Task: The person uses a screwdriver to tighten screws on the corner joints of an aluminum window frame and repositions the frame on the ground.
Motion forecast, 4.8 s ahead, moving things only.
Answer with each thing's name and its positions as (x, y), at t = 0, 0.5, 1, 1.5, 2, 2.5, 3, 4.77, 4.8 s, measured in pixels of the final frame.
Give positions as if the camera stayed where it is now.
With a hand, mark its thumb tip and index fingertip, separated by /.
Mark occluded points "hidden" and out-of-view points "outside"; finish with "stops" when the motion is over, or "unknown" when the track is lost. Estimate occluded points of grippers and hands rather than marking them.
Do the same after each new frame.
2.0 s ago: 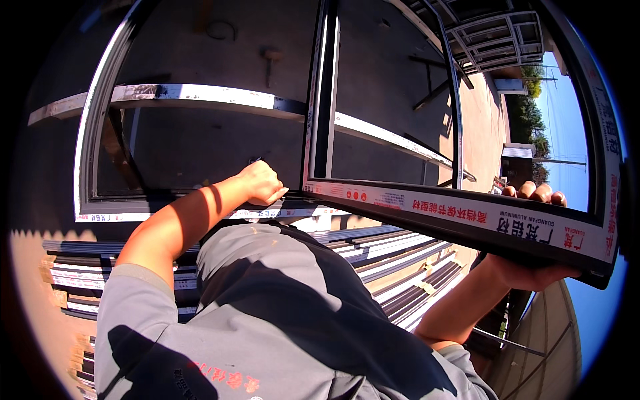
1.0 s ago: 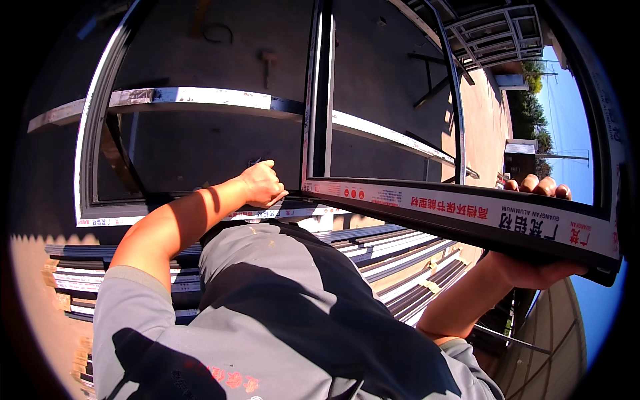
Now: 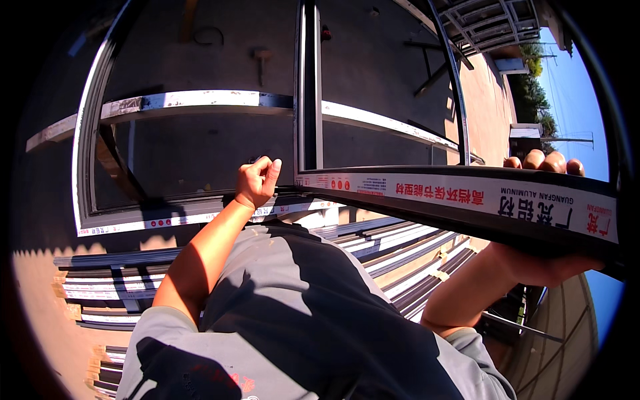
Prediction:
black aluminum window sash with printed white tape: (450, 195) (458, 186) (454, 188) (459, 190) (460, 200) (460, 193) (458, 196) (434, 194) (434, 193)
teal-handled screwdriver: (274, 191) (263, 189) (263, 189) (256, 189) (258, 191) (263, 191) (259, 192) (273, 192) (274, 192)
left hand: (278, 159)/(267, 174) (252, 154)/(259, 175) (258, 156)/(260, 177) (252, 174)/(252, 187) (256, 178)/(256, 186) (258, 183)/(256, 183) (256, 179)/(255, 189) (261, 174)/(250, 172) (261, 174)/(249, 172)

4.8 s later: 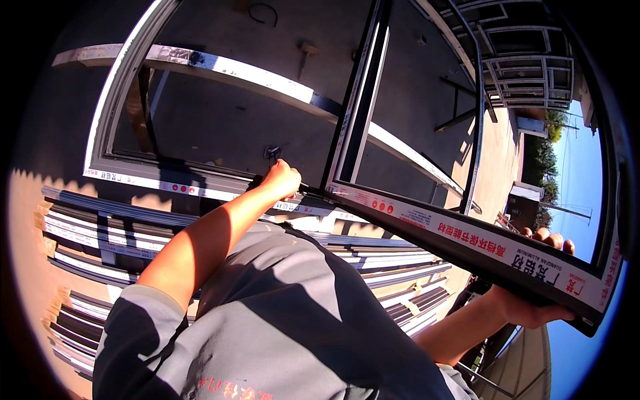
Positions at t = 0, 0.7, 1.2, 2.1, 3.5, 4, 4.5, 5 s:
black aluminum window sash with printed white tape: (460, 237) (464, 238) (467, 245) (466, 245) (462, 252) (457, 256) (453, 272) (452, 262)
teal-handled screwdriver: (298, 190) (295, 191) (293, 186) hidden (291, 151) (295, 160) (294, 161) (290, 173)
left hand: (292, 170)/(278, 164) (289, 178)/(292, 188) (287, 177)/(285, 186) (283, 180)/(280, 187) (306, 139)/(293, 134) (297, 147)/(296, 145) (316, 144)/(302, 142) (303, 150)/(295, 145)
right hand: (568, 325)/(569, 242) (567, 326)/(569, 243) (570, 322)/(566, 241) (569, 322)/(566, 245) (551, 325)/(566, 248) (550, 324)/(561, 261) (548, 331)/(560, 272) (547, 338)/(561, 268)

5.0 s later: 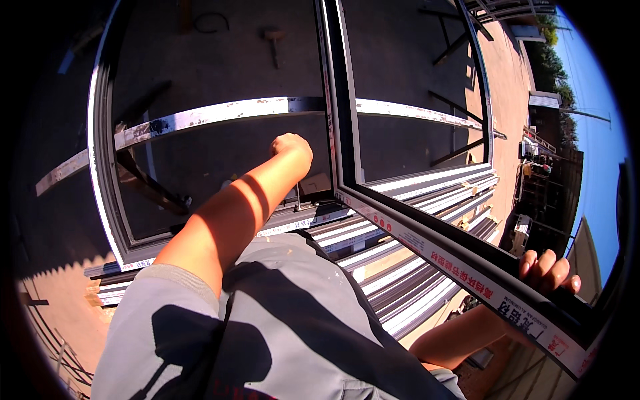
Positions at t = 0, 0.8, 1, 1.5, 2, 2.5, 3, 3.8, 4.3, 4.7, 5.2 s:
black aluminum window sash with printed white tape: (460, 270) (464, 276) (463, 276) (451, 268) (400, 210) stops
teal-handled screwdriver: (298, 184) (298, 170) (298, 172) (299, 176) (294, 178) (292, 178) (290, 176) (287, 178) (286, 175) (294, 183) (295, 185)
left hand: (302, 158)/(292, 155) (306, 140)/(291, 144) (307, 145)/(292, 149) (308, 146)/(295, 149) (302, 149)/(289, 151) (297, 150)/(284, 153) (292, 149)/(279, 152) (293, 149)/(280, 154) (294, 148)/(280, 153) (307, 149)/(299, 149) (297, 154)/(289, 150)
right hand: (546, 351)/(569, 285) (547, 348)/(571, 284) (543, 343)/(569, 283) (556, 290)/(547, 291) (467, 153)/(442, 164) (361, 174)/(364, 183) (326, 231)/(320, 220) (314, 224)/(304, 211) (314, 223)/(302, 207) stops

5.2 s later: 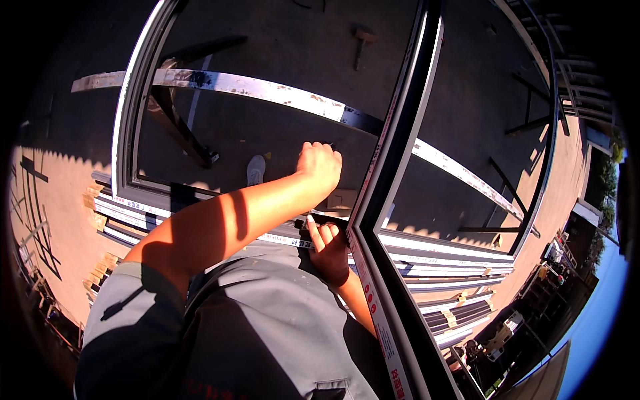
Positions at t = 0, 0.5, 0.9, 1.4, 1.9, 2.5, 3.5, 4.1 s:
black aluminum window sash with printed white tape: (392, 310) (392, 310) (392, 310) (392, 310) (392, 310) (404, 316) (425, 374) (443, 373)
teal-handled screwdriver: (314, 198) (317, 185) (315, 190) (324, 183) (323, 187) (318, 185) (338, 155) (355, 194)
left hand: (331, 168)/(325, 161) (350, 156)/(332, 172) (326, 146)/(314, 144) (343, 164)/(335, 165) (343, 165)/(333, 166) (334, 156)/(325, 154) (361, 136)/(340, 129) (352, 175)/(353, 173)
right hand: (315, 242)/(311, 220) (316, 241)/(309, 223) (317, 246)/(310, 222) (317, 245)/(312, 219) (312, 255)/(312, 234) (447, 394)/(454, 385) unknown

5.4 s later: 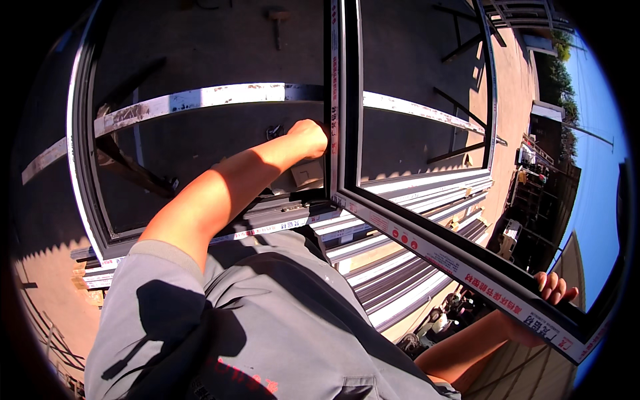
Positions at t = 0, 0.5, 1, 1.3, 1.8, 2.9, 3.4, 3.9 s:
teal-handled screwdriver: (322, 160) hidden hidden hidden hidden hidden hidden (301, 118)
left hand: (310, 148)/(312, 146) (309, 148)/(312, 147) (316, 155)/(311, 153) (320, 142)/(317, 147) (327, 124)/(335, 122) (324, 119)/(322, 137) (328, 120)/(323, 135) (322, 66)/(305, 86)
right hand: (556, 336)/(573, 285) (554, 335)/(572, 286) (553, 342)/(571, 293) (555, 339)/(573, 287) (553, 340)/(570, 300) (556, 321)/(568, 278) (549, 311)/(562, 276) (551, 309)/(564, 270)

